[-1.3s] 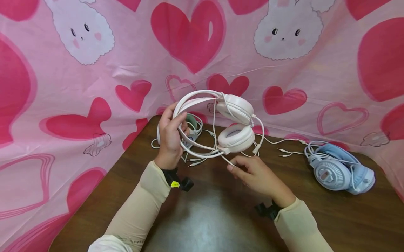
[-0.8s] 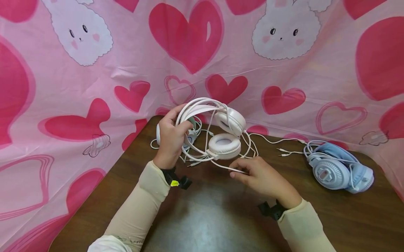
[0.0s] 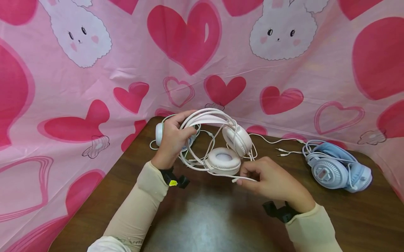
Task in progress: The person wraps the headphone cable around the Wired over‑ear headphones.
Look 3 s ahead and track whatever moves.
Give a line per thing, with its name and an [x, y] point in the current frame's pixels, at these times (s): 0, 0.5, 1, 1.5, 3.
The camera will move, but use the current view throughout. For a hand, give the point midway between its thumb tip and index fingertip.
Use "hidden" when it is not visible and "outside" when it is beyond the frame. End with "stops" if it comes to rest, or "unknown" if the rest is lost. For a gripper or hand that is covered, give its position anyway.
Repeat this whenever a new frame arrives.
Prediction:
white wired over-ear headphones: [216, 142] [219, 152] [225, 168] [228, 175] [238, 190]
left hand: [197, 121] [204, 129] [213, 138] [216, 143] [219, 144]
right hand: [242, 184] [255, 181] [268, 181] [268, 180] [275, 179]

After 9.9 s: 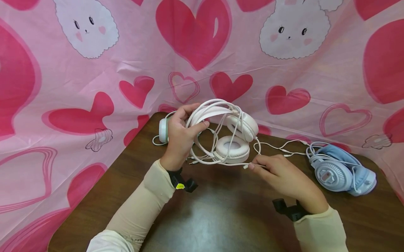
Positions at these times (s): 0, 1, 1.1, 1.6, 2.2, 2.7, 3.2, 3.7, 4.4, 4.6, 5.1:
white wired over-ear headphones: [222, 132] [229, 163] [230, 164] [231, 170] [229, 171] [228, 172] [228, 179] [238, 184] [251, 196] [252, 198] [260, 195]
left hand: [205, 113] [225, 136] [226, 138] [227, 143] [225, 145] [224, 146] [224, 147] [228, 145] [232, 148] [230, 148] [229, 146]
right hand: [252, 171] [258, 175] [259, 175] [262, 177] [263, 178] [264, 177] [273, 174] [279, 170] [289, 174] [292, 176] [292, 173]

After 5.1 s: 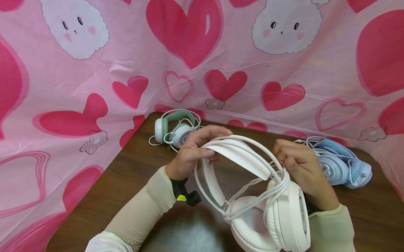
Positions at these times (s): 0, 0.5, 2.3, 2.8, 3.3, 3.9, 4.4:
white wired over-ear headphones: [253, 193] [262, 186] [251, 140] [249, 135] [246, 131] [239, 126] [234, 123]
left hand: [221, 144] [217, 134] [193, 113] [189, 112] [186, 110] [180, 108] [178, 109]

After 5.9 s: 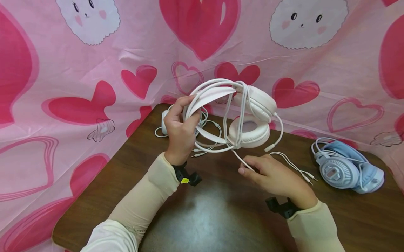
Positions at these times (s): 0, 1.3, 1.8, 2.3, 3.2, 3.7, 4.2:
white wired over-ear headphones: [234, 116] [240, 142] [238, 151] [237, 163] [239, 167] [238, 171] [241, 180]
left hand: [198, 103] [225, 125] [228, 131] [233, 142] [232, 145] [230, 149] [231, 150]
right hand: [244, 175] [257, 173] [267, 178] [280, 179] [283, 178] [284, 180] [288, 184]

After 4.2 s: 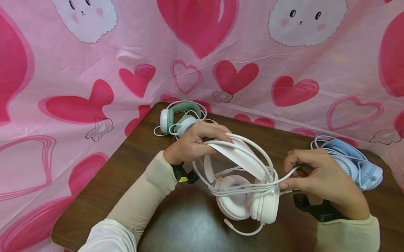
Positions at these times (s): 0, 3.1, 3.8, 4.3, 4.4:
white wired over-ear headphones: [239, 178] [272, 166] [266, 145] [260, 135] [258, 132]
left hand: [229, 149] [217, 119] [206, 111] [201, 107] [200, 107]
right hand: [286, 183] [256, 163] [247, 149] unknown

